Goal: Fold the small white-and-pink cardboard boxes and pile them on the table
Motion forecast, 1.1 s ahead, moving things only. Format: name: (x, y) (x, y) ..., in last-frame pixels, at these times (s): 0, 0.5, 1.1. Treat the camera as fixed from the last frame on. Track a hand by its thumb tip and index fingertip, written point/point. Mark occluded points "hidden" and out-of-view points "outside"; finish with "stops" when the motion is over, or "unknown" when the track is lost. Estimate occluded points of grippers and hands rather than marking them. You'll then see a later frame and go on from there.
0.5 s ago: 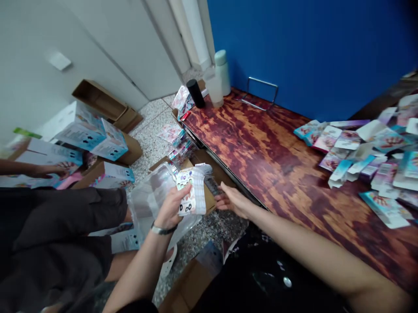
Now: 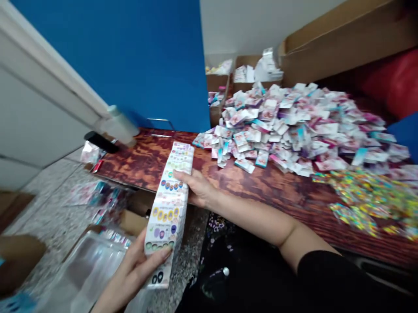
stack of long sticker sheets: (169, 211) (251, 214) (277, 184)
left hand: (170, 248)/(170, 220) (249, 236)/(250, 224) (293, 206)/(283, 200)
right hand: (171, 173)/(171, 172) (264, 190)/(261, 189) (275, 164)/(273, 159)

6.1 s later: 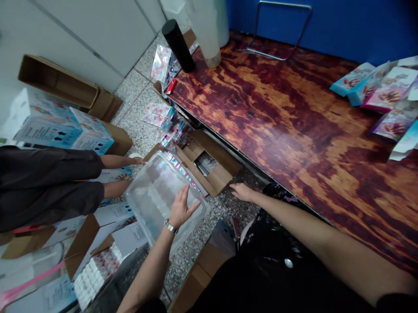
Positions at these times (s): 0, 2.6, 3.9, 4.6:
clear plastic bin: (163, 198) (213, 172) (262, 204) (262, 204)
left hand: (200, 203)/(192, 186) (259, 179)/(253, 174) outside unknown

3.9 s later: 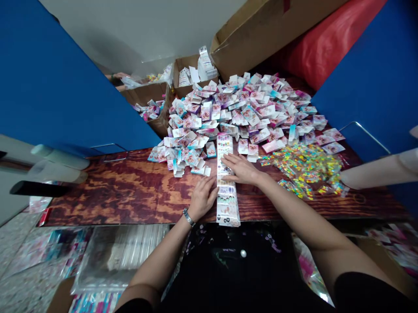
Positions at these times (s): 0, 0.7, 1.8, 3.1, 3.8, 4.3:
single colorful sticker sheet: hidden (220, 197) (233, 190) (254, 185) (219, 180) (221, 182)
left hand: (217, 189)/(218, 179) (220, 174)/(224, 170) (238, 185)/(244, 188) (191, 164)/(200, 156) (222, 190)/(214, 177) (224, 190)/(218, 178)
right hand: (224, 179)/(221, 161) (227, 220)/(222, 217) (235, 191)/(233, 187) (253, 184)/(252, 183) (228, 181)/(224, 181) (225, 185)/(226, 185)

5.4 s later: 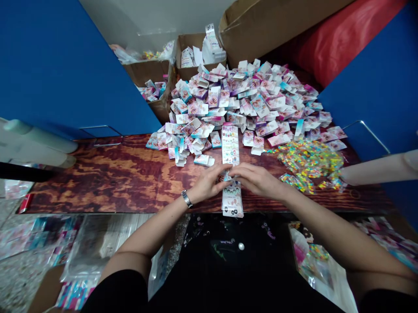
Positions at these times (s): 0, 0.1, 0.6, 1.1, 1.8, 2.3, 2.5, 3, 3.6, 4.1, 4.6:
small white-and-pink box with blue edge: (227, 177) (227, 177) (227, 176) (228, 175) (227, 173) (227, 174) (226, 174) (227, 174) (217, 175) (186, 174) (168, 176)
left hand: (232, 182)/(233, 167) (232, 183)/(233, 167) (230, 183)/(232, 170) (227, 179)/(232, 166) (225, 176)/(224, 158) (225, 178)/(224, 159) (226, 177)/(223, 157) (225, 179)/(227, 164) (219, 178)/(213, 158) (192, 175)/(187, 159) (232, 189)/(240, 198)
right hand: (238, 179)/(229, 177) (238, 178)/(230, 177) (234, 177)/(234, 160) (234, 173)/(230, 169) (233, 172)/(228, 165) (231, 175)/(230, 168) (230, 176)/(230, 167) (231, 175)/(232, 168) (223, 181)/(220, 163) (233, 172)/(231, 151) (233, 167)/(229, 166)

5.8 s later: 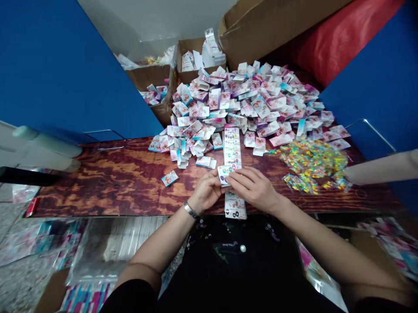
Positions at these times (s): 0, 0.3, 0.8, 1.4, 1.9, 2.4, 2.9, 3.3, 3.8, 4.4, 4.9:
single colorful sticker sheet: (226, 176) (231, 178) (266, 162) (265, 168) (259, 167) (225, 170) (225, 172) hidden hidden hidden hidden
small white-and-pink box with blue edge: (206, 162) (206, 162) (206, 162) (206, 162) (209, 167) (217, 172) (221, 173) (220, 172) (221, 171) (227, 173) (225, 174)
left hand: (229, 185)/(232, 171) (235, 184)/(238, 181) (240, 187)/(242, 184) (215, 173)/(216, 166) (206, 168)/(211, 162) (220, 178)/(222, 165) (220, 180)/(227, 162) (223, 176)/(224, 163) (224, 176)/(223, 162) (228, 181)/(230, 167) (225, 178)/(227, 166)
right hand: (236, 187)/(226, 184) (236, 179)/(232, 170) (269, 161)/(268, 162) (264, 168)/(264, 166) (259, 168)/(258, 165) (236, 172)/(230, 171) (234, 176)/(223, 173) (234, 181)/(221, 173) (234, 181)/(226, 170) (233, 174)/(230, 161) (229, 172)/(227, 167)

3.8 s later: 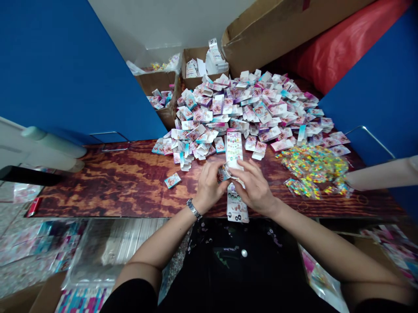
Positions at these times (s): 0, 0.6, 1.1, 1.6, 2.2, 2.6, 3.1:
small white-and-pink box with blue edge: (225, 173) (231, 175) (229, 176) (227, 177) (226, 178) (183, 175) (170, 177)
left hand: (227, 178)/(227, 164) (231, 183)/(233, 169) (228, 181)/(230, 168) (226, 182)/(225, 163) (225, 179)/(223, 162) (188, 180)/(181, 165) (242, 206)/(245, 201)
right hand: (237, 183)/(230, 172) (236, 177)/(234, 164) (232, 174)/(230, 170) (230, 175)/(228, 171) (231, 184)/(227, 174) (235, 176)/(233, 156) (235, 173)/(232, 165)

